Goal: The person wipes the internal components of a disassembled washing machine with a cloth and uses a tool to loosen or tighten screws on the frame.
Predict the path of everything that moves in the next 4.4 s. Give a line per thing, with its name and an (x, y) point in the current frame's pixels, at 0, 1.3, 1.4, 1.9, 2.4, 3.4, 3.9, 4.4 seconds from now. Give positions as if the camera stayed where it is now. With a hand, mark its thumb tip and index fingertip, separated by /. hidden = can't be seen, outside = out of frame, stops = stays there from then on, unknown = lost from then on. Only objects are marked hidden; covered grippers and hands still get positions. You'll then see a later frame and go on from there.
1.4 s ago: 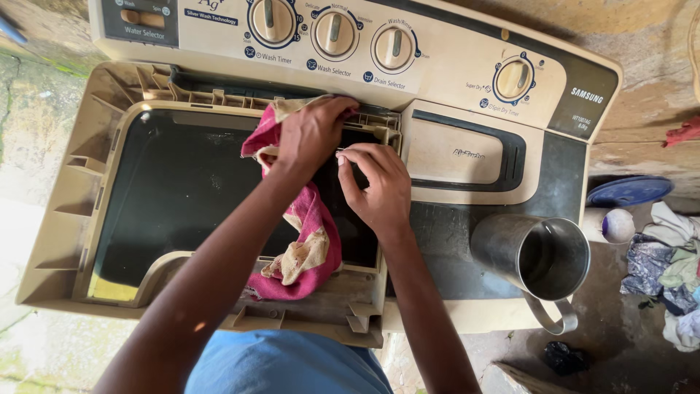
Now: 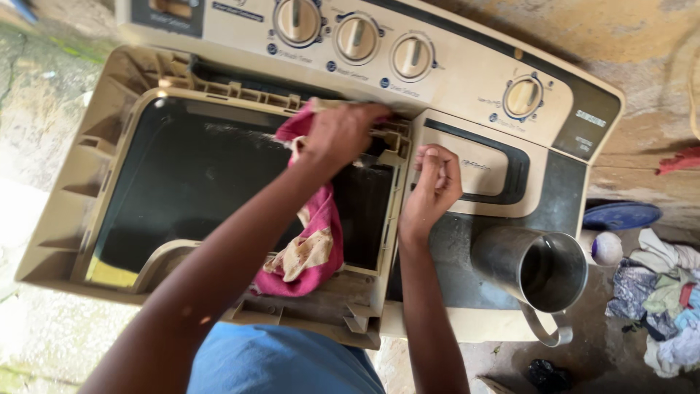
pink and cream cloth: (314, 208) (306, 194) (308, 195) (257, 215) (153, 228) (164, 251) (186, 209) (182, 196)
left hand: (354, 127)/(378, 110) (259, 84)/(224, 77) (243, 86)/(228, 82) (131, 151)/(146, 130) outside/(8, 169) (106, 176)/(113, 161) (182, 128)/(189, 121) (180, 115)/(177, 108)
right hand: (434, 152)/(424, 151) (426, 151)/(419, 151) (428, 152)/(421, 150) (351, 166)/(351, 152) (213, 266)/(226, 237) (159, 249)/(179, 219) (156, 221)/(177, 199) (162, 219)/(179, 194)

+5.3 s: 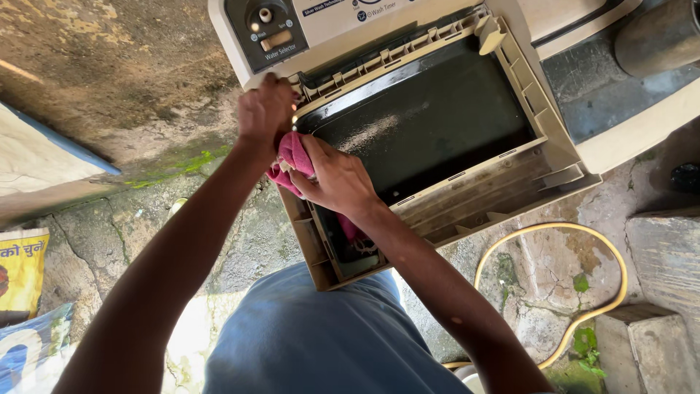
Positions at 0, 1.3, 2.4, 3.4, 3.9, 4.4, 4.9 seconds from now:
left hand: (278, 96)/(275, 91) (281, 117)/(283, 89) (256, 123)/(253, 98) (251, 101)/(252, 82) (261, 121)/(261, 91) (251, 101)/(243, 96) (255, 103)/(243, 94)

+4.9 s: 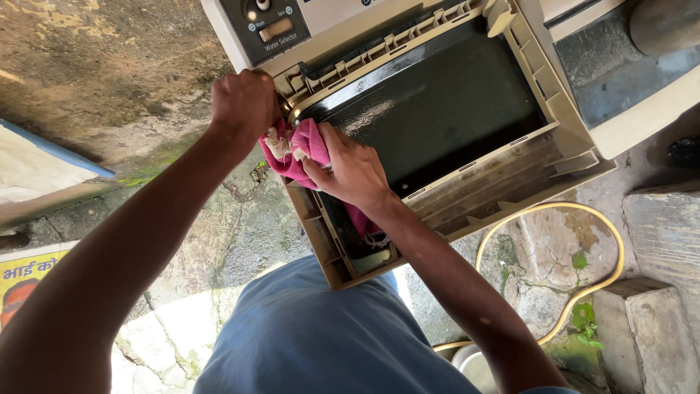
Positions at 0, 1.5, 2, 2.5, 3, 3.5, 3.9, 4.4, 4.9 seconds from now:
pink and cream cloth: (295, 151) (289, 149) (301, 153) (299, 149) (295, 148) (298, 151) (290, 145) (291, 161) (316, 171)
left hand: (264, 99)/(251, 90) (257, 73)/(220, 83) (288, 104)/(293, 78) (288, 86)/(287, 75) (280, 92)/(285, 73) (285, 106)/(290, 83) (271, 88)/(258, 81) (239, 115)/(237, 112) (299, 113)/(304, 88)
right hand: (307, 160)/(318, 129) (304, 162)/(314, 137) (302, 160)/(315, 137) (306, 160)/(319, 132) (307, 159)/(320, 133) (307, 164)/(317, 139) (306, 167)/(317, 138) (309, 184)/(317, 158) (313, 185)/(324, 165)

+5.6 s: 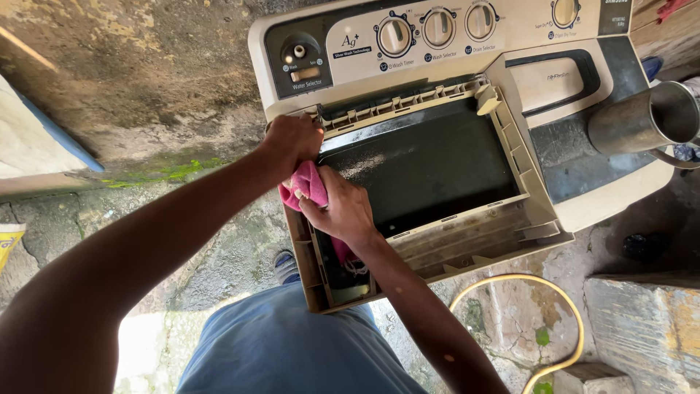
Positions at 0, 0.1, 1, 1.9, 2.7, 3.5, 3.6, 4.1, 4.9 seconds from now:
pink and cream cloth: (305, 186) (305, 187) (309, 187) (304, 177) (299, 171) (315, 205) (318, 213) (313, 227) (304, 229)
left hand: (306, 150)/(305, 138) (304, 150)/(307, 131) (292, 149)/(310, 118) (322, 125)/(307, 138) (276, 116)/(276, 112) (285, 162)/(307, 162) (296, 179)/(315, 175) (289, 198)/(297, 208) (282, 187)/(300, 195)
right hand: (303, 196)/(315, 179) (304, 195)/(315, 177) (308, 195)/(320, 178) (305, 196)/(317, 178) (308, 195)/(321, 181) (333, 187)/(347, 154) (332, 198)/(329, 161) (337, 185)/(335, 179) (331, 183)/(329, 183)

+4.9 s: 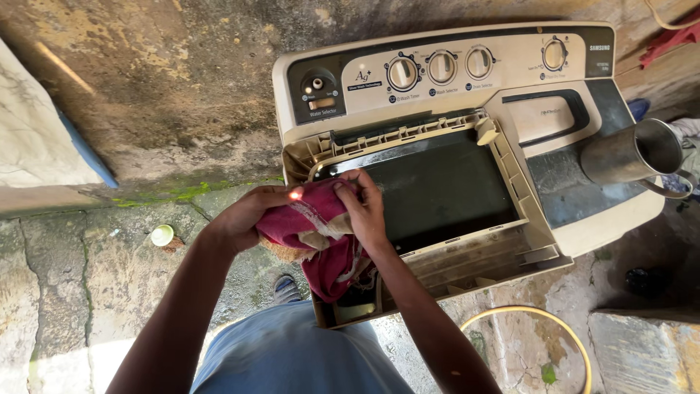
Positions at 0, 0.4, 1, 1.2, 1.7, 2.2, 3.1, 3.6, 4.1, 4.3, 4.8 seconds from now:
pink and cream cloth: (315, 230) (321, 235) (294, 218) (290, 207) (293, 198) (289, 204) (306, 219) (306, 223) (316, 226) (317, 224) (314, 215)
left hand: (297, 187)/(311, 198) (292, 169)/(307, 171) (306, 125)/(300, 138) (305, 124)/(299, 134) (309, 126)/(293, 129) (303, 123)/(302, 126) (310, 128)/(314, 118) (296, 131)/(301, 123) (335, 125)/(315, 108) (337, 126)/(328, 117) (331, 122)/(325, 108)
right hand: (339, 187)/(338, 187) (313, 196)/(307, 184) (288, 220)/(287, 201) (291, 205)/(288, 190) (296, 181)/(293, 168) (291, 191)/(290, 180) (295, 200)/(299, 197) (295, 209)/(300, 204) (309, 195)/(313, 184) (314, 190)/(314, 179) (315, 191)/(313, 180)

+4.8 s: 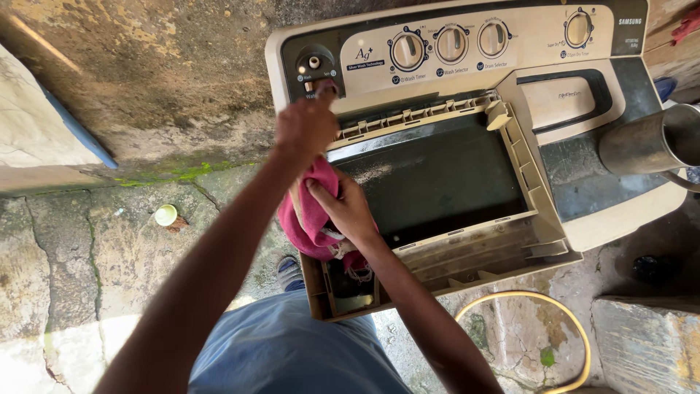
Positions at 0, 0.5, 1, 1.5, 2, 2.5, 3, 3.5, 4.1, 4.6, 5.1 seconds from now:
left hand: (329, 113)/(324, 98) (310, 116)/(315, 113) (329, 117)/(333, 114) (310, 117)/(315, 103) (309, 122)/(320, 103) (314, 113)/(320, 108) (315, 107)/(309, 96) (319, 123)/(307, 98) (308, 91)/(279, 57) (280, 131)/(265, 103) (310, 110)/(302, 92)
right hand: (309, 187)/(308, 174) (304, 193)/(303, 180) (312, 191)/(309, 182) (314, 191)/(313, 182) (309, 188)/(307, 178) (308, 187)/(306, 177) (307, 191)/(305, 176) (309, 189)/(305, 178) (319, 176)/(315, 170) (307, 196)/(305, 185) (320, 181)/(318, 171)

